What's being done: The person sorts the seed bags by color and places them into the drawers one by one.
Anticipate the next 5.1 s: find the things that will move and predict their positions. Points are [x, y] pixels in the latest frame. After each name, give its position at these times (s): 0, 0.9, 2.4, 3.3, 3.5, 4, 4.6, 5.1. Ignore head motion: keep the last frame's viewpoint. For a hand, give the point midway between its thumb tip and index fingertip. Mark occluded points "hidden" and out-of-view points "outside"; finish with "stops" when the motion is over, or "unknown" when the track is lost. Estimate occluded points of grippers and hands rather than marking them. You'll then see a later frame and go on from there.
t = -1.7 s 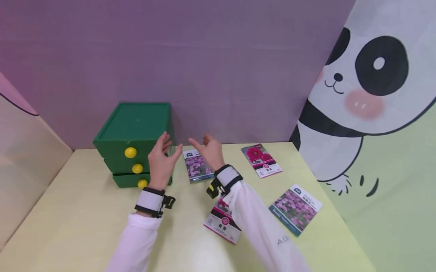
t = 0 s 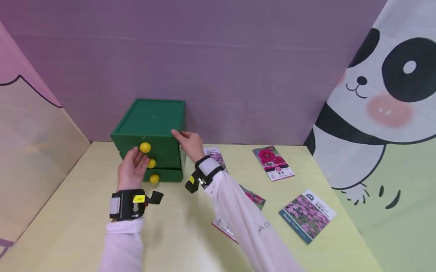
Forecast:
green drawer with yellow knob: [146, 143] [147, 141] [146, 148] [144, 152] [144, 152] [142, 155] [142, 157] [141, 159]
left hand: [138, 147] [143, 143] [142, 152] [140, 160] [140, 162] [137, 168] [136, 172] [135, 177]

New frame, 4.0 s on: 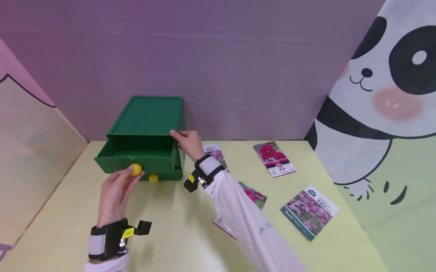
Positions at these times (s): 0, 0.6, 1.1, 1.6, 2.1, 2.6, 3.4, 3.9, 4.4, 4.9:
green drawer with yellow knob: [138, 156] [138, 158] [137, 160] [137, 161] stops
left hand: [134, 169] [133, 174] [132, 178] [131, 179] [129, 184] [128, 185] [126, 185] [114, 180] [140, 167] [177, 165]
right hand: [175, 131] [175, 132] [175, 131] [176, 131] [176, 131] [176, 130] [176, 132] [184, 129] [192, 128] [208, 129]

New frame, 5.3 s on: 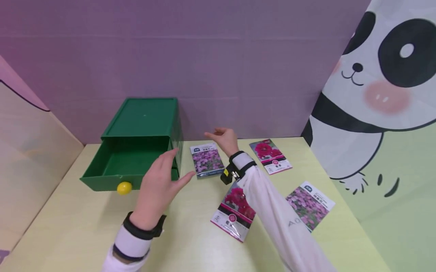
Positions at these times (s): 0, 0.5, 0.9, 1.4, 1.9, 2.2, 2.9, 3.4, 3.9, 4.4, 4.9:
left hand: [187, 163] [203, 163] [207, 162] [209, 161] [205, 159] [204, 159] [200, 161] [200, 169] [197, 166] [198, 168] [202, 172]
right hand: [211, 131] [218, 134] [221, 138] [224, 143] [226, 147] [227, 149] [230, 156] [230, 159] [227, 162] [225, 165] [223, 167]

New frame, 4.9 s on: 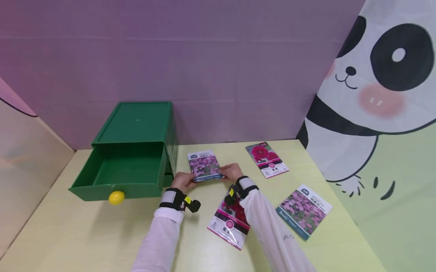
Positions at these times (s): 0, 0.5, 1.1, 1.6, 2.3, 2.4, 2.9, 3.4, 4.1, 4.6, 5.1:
purple flower seed bag: [205, 166] [206, 166] [208, 164] [212, 162] [218, 160] [219, 158] [221, 153] [213, 147] [195, 145] [173, 148] [178, 148]
left hand: [199, 175] [197, 177] [198, 175] [201, 174] [207, 172] [208, 171] [209, 167] [201, 162] [184, 162] [162, 165] [162, 165]
right hand: [220, 170] [220, 172] [224, 171] [230, 169] [239, 167] [241, 166] [243, 161] [237, 156] [222, 151] [204, 152] [203, 152]

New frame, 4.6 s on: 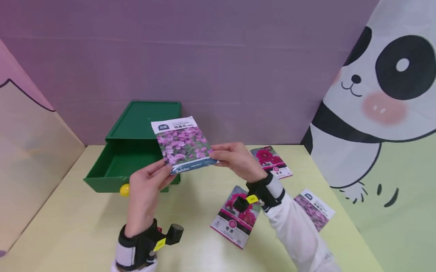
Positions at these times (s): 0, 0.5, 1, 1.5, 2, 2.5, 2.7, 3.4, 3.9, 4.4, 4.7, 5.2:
purple flower seed bag: [183, 144] [193, 145] [181, 149] [170, 155] [164, 160] [162, 161] [162, 160] [164, 156] [165, 155] [166, 151] [166, 149] [167, 147]
left hand: [171, 161] [171, 161] [157, 166] [145, 174] [135, 180] [128, 179] [127, 177] [129, 167] [127, 163] [125, 159] [121, 156] [123, 152]
right hand: [210, 151] [209, 151] [196, 155] [186, 161] [180, 167] [176, 171] [175, 170] [176, 164] [174, 161] [175, 157] [175, 154] [175, 149]

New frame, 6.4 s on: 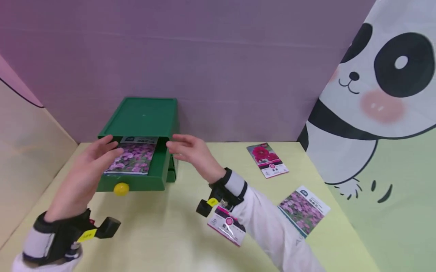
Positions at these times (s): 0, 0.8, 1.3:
left hand: [116, 141] [137, 137] unknown
right hand: [173, 140] [204, 137] unknown

